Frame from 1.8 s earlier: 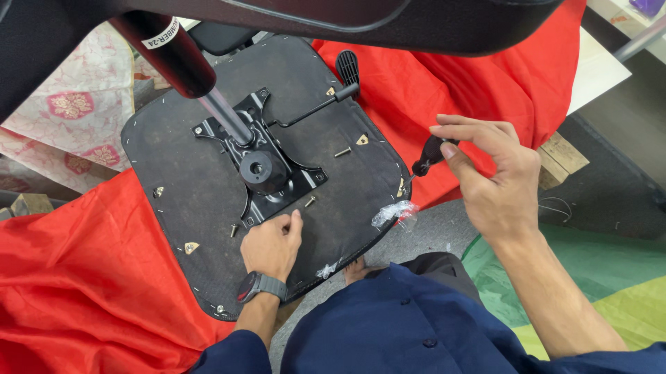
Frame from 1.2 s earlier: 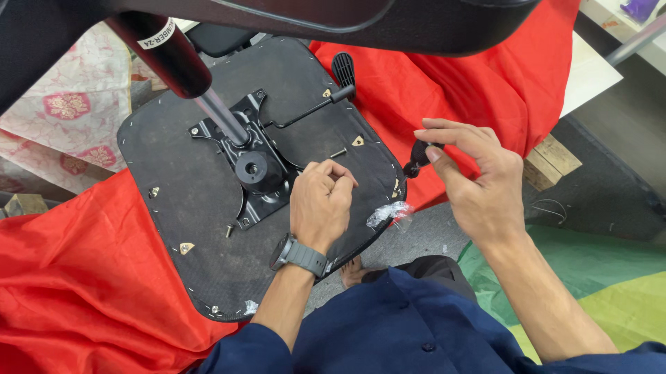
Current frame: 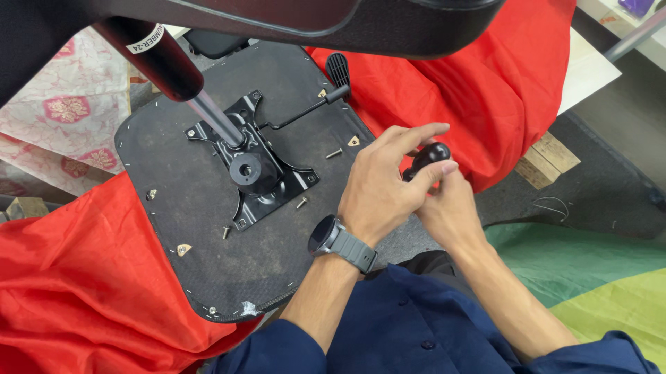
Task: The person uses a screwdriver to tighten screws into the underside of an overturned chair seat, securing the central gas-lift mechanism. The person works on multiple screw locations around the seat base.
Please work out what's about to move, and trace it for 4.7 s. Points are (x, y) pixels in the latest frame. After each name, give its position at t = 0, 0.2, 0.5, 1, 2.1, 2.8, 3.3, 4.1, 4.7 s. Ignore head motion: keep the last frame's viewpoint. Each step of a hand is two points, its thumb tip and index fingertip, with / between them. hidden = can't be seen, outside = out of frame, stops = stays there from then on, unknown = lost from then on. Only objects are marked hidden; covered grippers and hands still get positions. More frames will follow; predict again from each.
black-handled screwdriver: (423, 161) (421, 162) (407, 150) (413, 157) (415, 153) (409, 147) (414, 158) (414, 167) (413, 166)
left hand: (450, 167)/(442, 128) (451, 164)/(439, 143) (439, 143)/(436, 131) (444, 161)/(434, 139) (441, 145)/(417, 147) (434, 130)/(438, 145) (459, 153)/(430, 147) (465, 173)/(439, 170) (448, 168)/(424, 162)
right hand: (411, 188)/(426, 149) (397, 201)/(401, 190) (389, 215)/(398, 188) (390, 205)/(398, 190) (387, 190)/(398, 194) (395, 192)/(396, 200) (390, 191)/(391, 199) (391, 190)/(395, 189) (398, 184)/(398, 192)

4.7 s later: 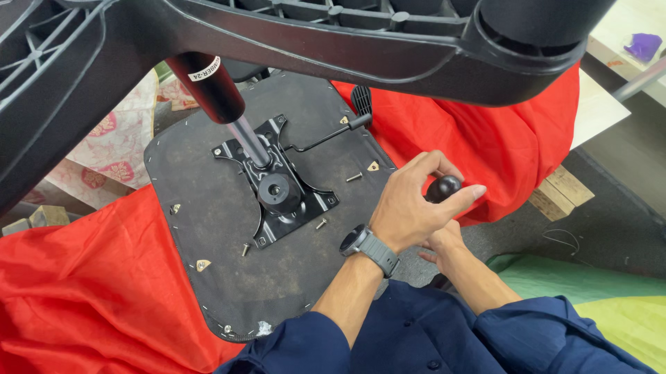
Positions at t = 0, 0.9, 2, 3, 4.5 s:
black-handled screwdriver: (440, 190) (457, 195) (440, 181) (434, 185) (438, 175)
left hand: (476, 195)/(451, 187) (457, 176)/(468, 191) (438, 170)/(449, 172) (462, 189)/(457, 169) (470, 172)/(452, 169)
right hand: (415, 205)/(413, 213) (414, 214)/(414, 222) (417, 223)/(413, 230) (412, 220)/(413, 230) (413, 216)/(410, 228)

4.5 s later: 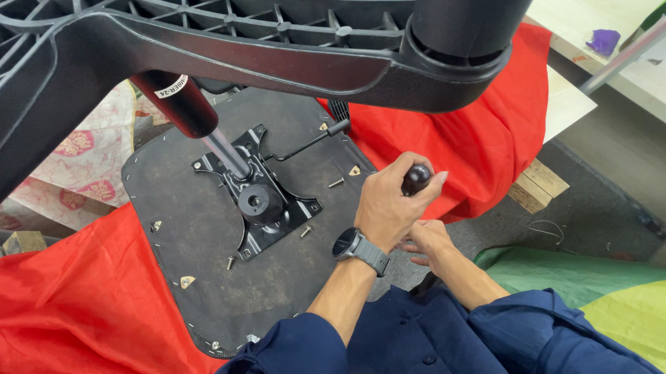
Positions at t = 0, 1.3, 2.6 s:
black-handled screwdriver: (414, 181) (427, 192) (432, 178)
left hand: (444, 176)/(427, 174) (456, 191)/(430, 184) (449, 173)/(444, 167)
right hand: (398, 220)/(397, 233) (400, 215)/(400, 222) (394, 224)/(409, 208)

